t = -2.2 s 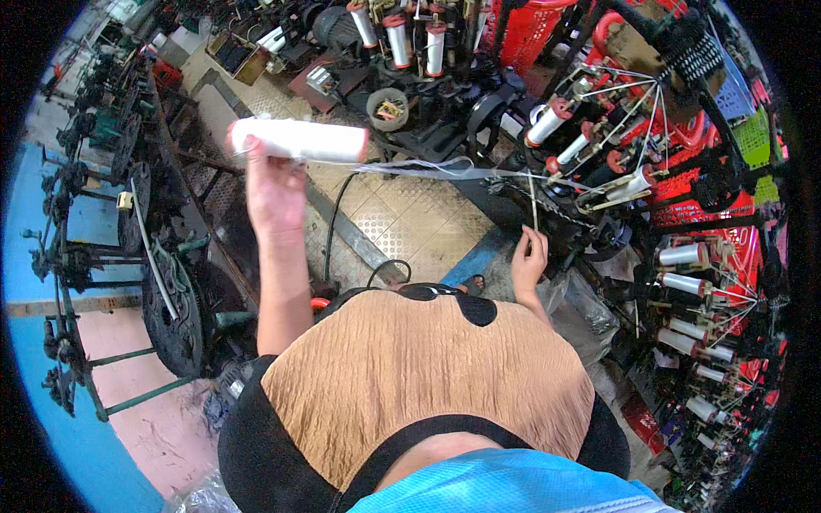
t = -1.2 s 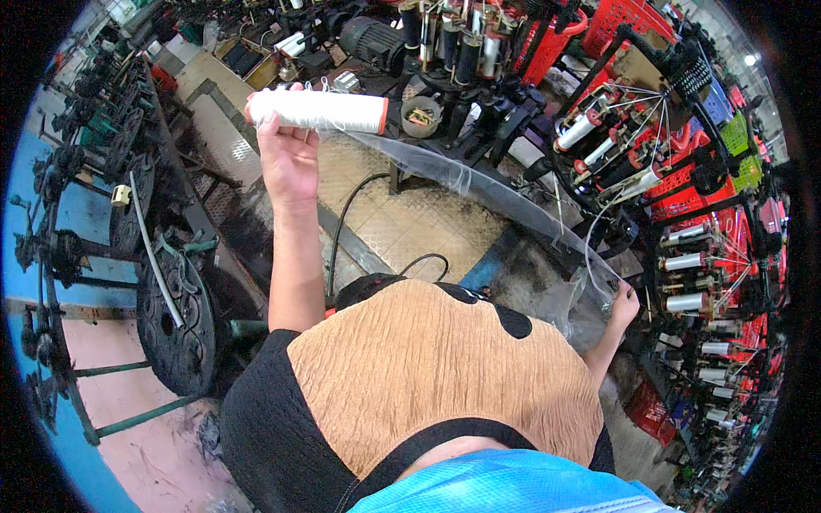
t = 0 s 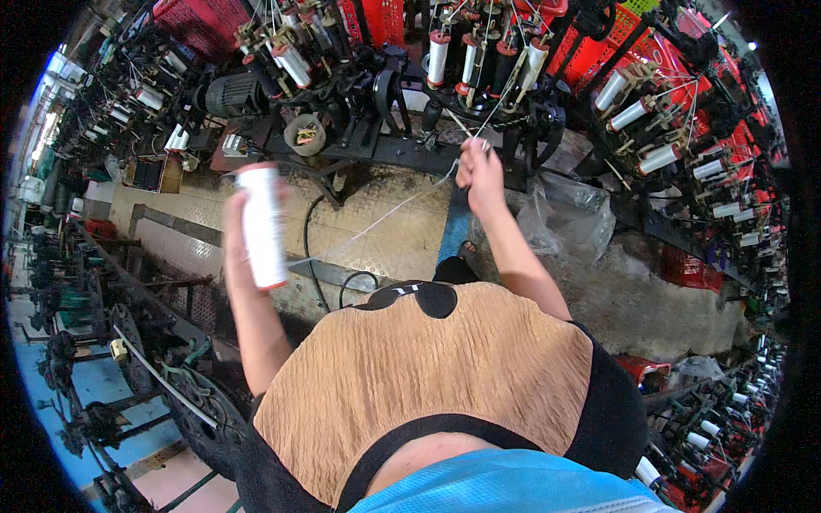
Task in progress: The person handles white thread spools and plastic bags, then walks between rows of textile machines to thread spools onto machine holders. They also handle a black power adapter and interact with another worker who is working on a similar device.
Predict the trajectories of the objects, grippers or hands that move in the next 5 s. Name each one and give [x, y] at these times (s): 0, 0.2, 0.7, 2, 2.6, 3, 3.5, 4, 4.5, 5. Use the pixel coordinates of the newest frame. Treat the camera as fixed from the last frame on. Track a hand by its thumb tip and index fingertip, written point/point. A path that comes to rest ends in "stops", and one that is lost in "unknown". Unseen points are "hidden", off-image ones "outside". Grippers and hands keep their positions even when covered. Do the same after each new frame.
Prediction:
white thread spool with red ends: [263, 227] [392, 209] [363, 235] [344, 152] [310, 175] [276, 187] [268, 199] [267, 188] [336, 172] [290, 186]
bundle of loose white thread: hidden hidden hidden [376, 194] [417, 200] [474, 171] [509, 227] [447, 197] [472, 206] [505, 250]
left hand: [243, 188]/[272, 177] [406, 177]/[425, 183] [373, 199]/[390, 193] [298, 163]/[286, 145] [274, 192]/[254, 177] [230, 212]/[221, 193] [221, 210]/[219, 184] [215, 205]/[210, 178] [274, 172]/[271, 145] [239, 193]/[236, 169]
right hand: [474, 141]/[465, 149] [407, 248]/[407, 247] [409, 162]/[402, 186] [390, 195]/[378, 185] [427, 164]/[421, 162] [526, 151]/[520, 149] [613, 169]/[606, 155] [526, 168]/[520, 168] [449, 200]/[434, 202] [591, 177]/[584, 169]

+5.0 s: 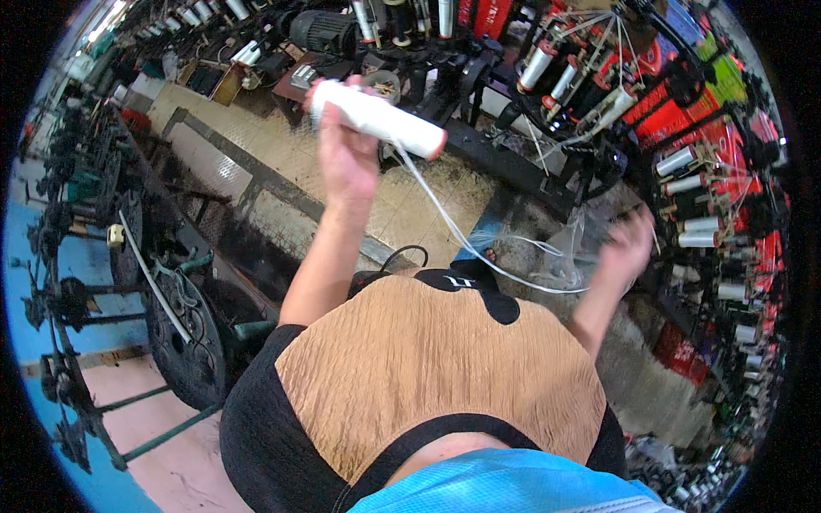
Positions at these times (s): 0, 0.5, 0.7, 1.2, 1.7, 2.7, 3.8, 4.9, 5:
white thread spool with red ends: [377, 119] [376, 134] [386, 128] [406, 171] [424, 195] [382, 156] [309, 133] [437, 146] [436, 140]
bundle of loose white thread: [539, 263] [574, 237] [560, 244] [487, 214] [638, 203] [483, 219] [595, 269] [558, 189] [535, 180]
left hand: [327, 104]/[327, 84] [325, 112]/[335, 89] [336, 107]/[353, 87] [408, 127]/[446, 132] [419, 224]/[438, 173] [382, 111]/[404, 115] [259, 119]/[276, 111] [364, 90]/[398, 94] [381, 89]/[414, 94]
right hand: [638, 224]/[633, 215] [647, 250]/[647, 250] [650, 243]/[649, 235] [531, 171]/[516, 172] [621, 193]/[615, 193] [525, 184]/[512, 187] [660, 273]/[659, 266] [511, 215]/[504, 192] [457, 217]/[452, 193]

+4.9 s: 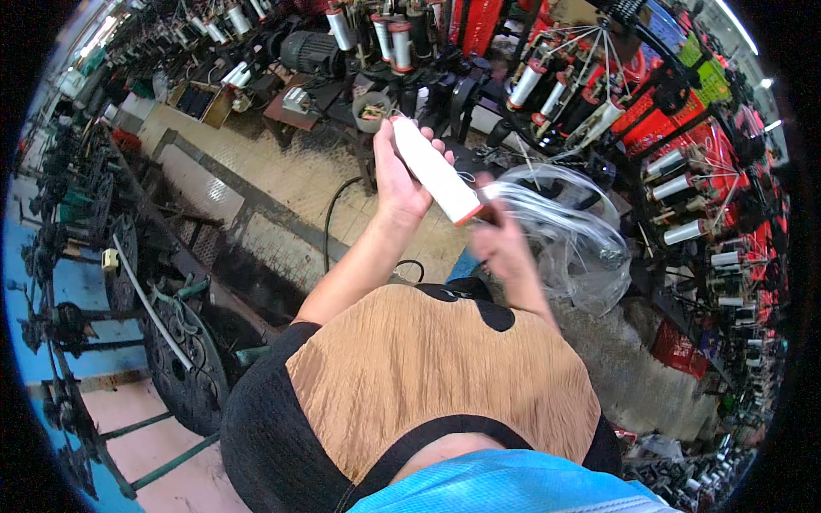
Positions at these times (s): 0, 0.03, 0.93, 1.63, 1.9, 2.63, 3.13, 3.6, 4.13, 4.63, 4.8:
white thread spool with red ends: [435, 171] [434, 165] [416, 147] [317, 129] [355, 194] [425, 222] [386, 228] [388, 216] [394, 218] [413, 220] [381, 212]
bundle of loose white thread: [552, 205] [530, 198] [466, 194] [582, 272] [593, 274] [464, 209] [604, 222] [574, 219] [529, 222] [467, 242] [615, 235]
left hand: [362, 117]/[396, 120] [379, 116]/[411, 119] [357, 106]/[382, 103] [253, 130]/[270, 113] [370, 145]/[381, 147] [445, 246]/[455, 193] [402, 252]/[419, 212] [409, 237]/[422, 200] [410, 237]/[425, 203] [425, 243]/[444, 205] [415, 217]/[423, 190]
right hand: [508, 234]/[499, 211] [456, 239]/[450, 215] [449, 251]/[439, 229] [622, 264]/[616, 257] [666, 272]/[665, 262] [472, 224]/[466, 222] [664, 232]/[667, 226] [642, 231]/[639, 233] [608, 222]/[604, 213] [528, 233]/[519, 224] [665, 258]/[662, 253]

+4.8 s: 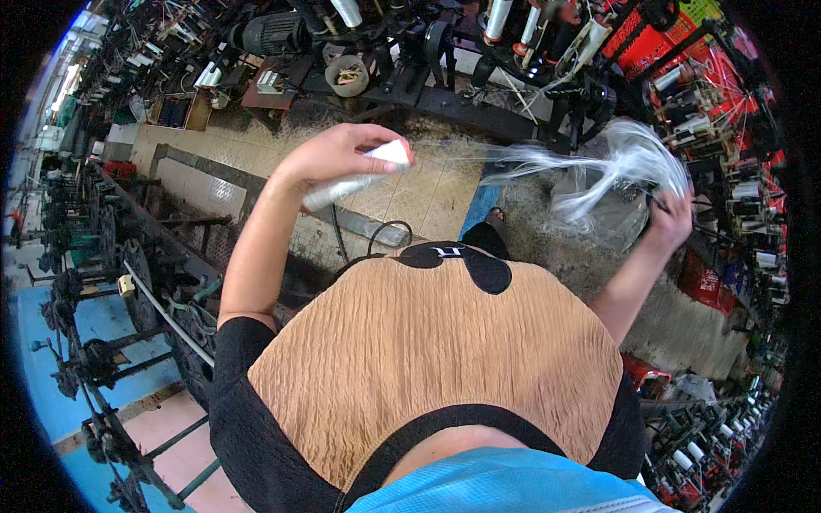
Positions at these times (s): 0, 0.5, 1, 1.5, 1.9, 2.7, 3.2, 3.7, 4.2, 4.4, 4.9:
white thread spool with red ends: [359, 174] [381, 190] [349, 156] [377, 156] [404, 169] [322, 100] [357, 101] [367, 99] [393, 98] [406, 107] [433, 89]
bundle of loose white thread: [625, 164] [458, 176] [618, 192] [468, 197] [634, 203] [606, 201] [564, 206] [519, 185] [468, 162] [539, 192] [648, 166]
left hand: [395, 173]/[402, 143] [413, 188]/[430, 161] [332, 117]/[375, 117] [349, 92]/[402, 102] [405, 109]/[434, 127] [262, 100]/[270, 81] [294, 90]/[298, 71] [297, 85]/[313, 66] [321, 85]/[330, 64] [322, 98]/[331, 71] [361, 94]/[362, 56]
right hand: [682, 187]/[678, 181] [501, 162]/[488, 160] [671, 233]/[668, 223] [541, 177]/[531, 170] [599, 172]/[586, 161] [659, 217]/[660, 210] [640, 200]/[630, 192] [596, 178]/[583, 174] [484, 184]/[480, 183] [620, 173]/[615, 163] [572, 153]/[552, 148]

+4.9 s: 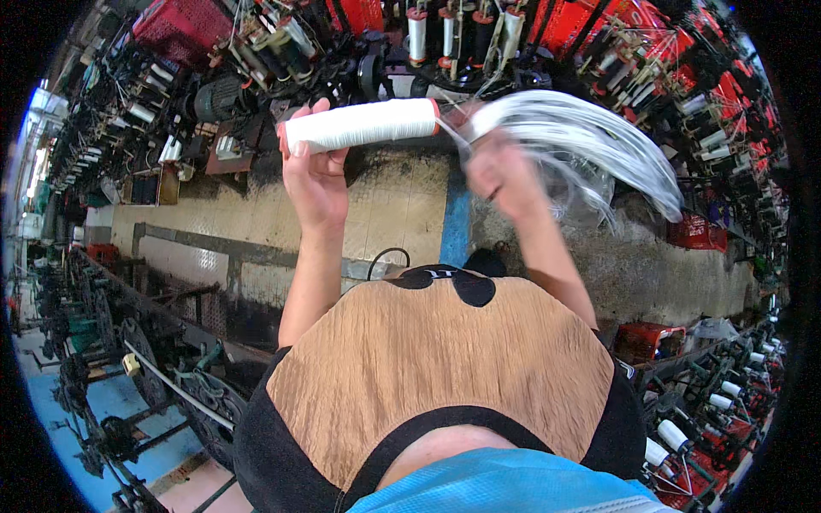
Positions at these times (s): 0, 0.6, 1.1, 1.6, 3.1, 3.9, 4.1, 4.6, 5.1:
white thread spool with red ends: [359, 126] [424, 213] [549, 186] [557, 206] [570, 213] [559, 218] [571, 217] [602, 208] [587, 209]
bundle of loose white thread: [584, 135] [626, 148] [704, 153] [596, 202] [545, 203] [607, 171] [618, 165] hidden hidden
small black thread snips: hidden hidden hidden hidden hidden [654, 168] [669, 166] [631, 202] [636, 161]
left hand: [297, 147]/[292, 112] [474, 167]/[485, 151] [557, 138]/[555, 130] [569, 166]/[563, 160] [577, 179]/[573, 176] [566, 181]/[561, 176] [581, 180]/[575, 175] [627, 167]/[625, 160] [607, 165]/[603, 160]
right hand: [506, 147]/[487, 147] [661, 128]/[654, 114] unknown

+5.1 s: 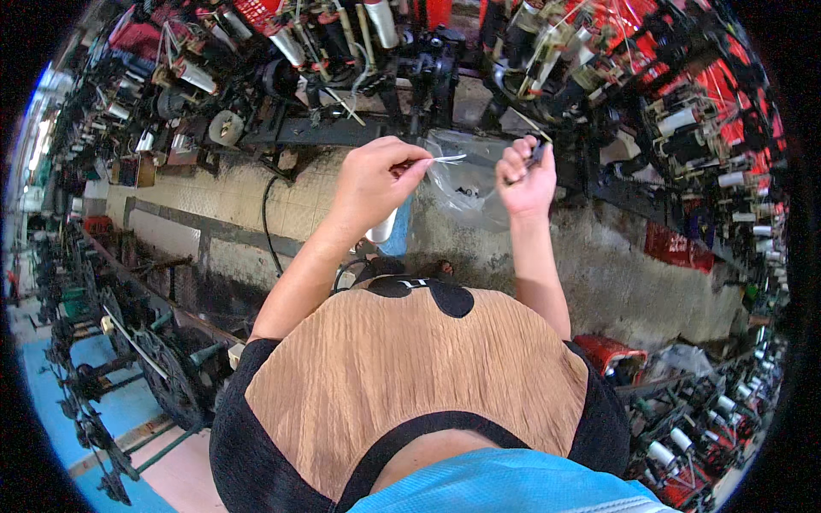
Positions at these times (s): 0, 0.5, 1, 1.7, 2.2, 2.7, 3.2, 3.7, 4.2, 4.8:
white thread spool with red ends: [381, 221] [296, 175] [250, 132] [169, 130] [191, 123] [224, 111] [256, 119] [265, 108] [251, 114] [299, 50]
small black thread snips: [532, 156] hidden hidden hidden [212, 33] [254, 48] [283, 55] [304, 46] [350, 14] [386, 46]
left hand: [424, 166]/[422, 159] [298, 126]/[300, 123] [249, 81]/[255, 76] [146, 95]/[154, 88] [200, 82]/[199, 74] [218, 64]/[227, 57] [277, 68]/[279, 67] [269, 58]/[274, 55] [283, 62]/[285, 63] outside
right hand: [544, 144]/[529, 145] [367, 60]/[377, 49] [331, 42]/[333, 48] [171, 76]/[175, 69] [193, 51]/[198, 57] [231, 54]/[233, 44] [263, 67]/[271, 61] [285, 50]/[282, 52] [315, 26]/[322, 20] [361, 50]/[361, 54]

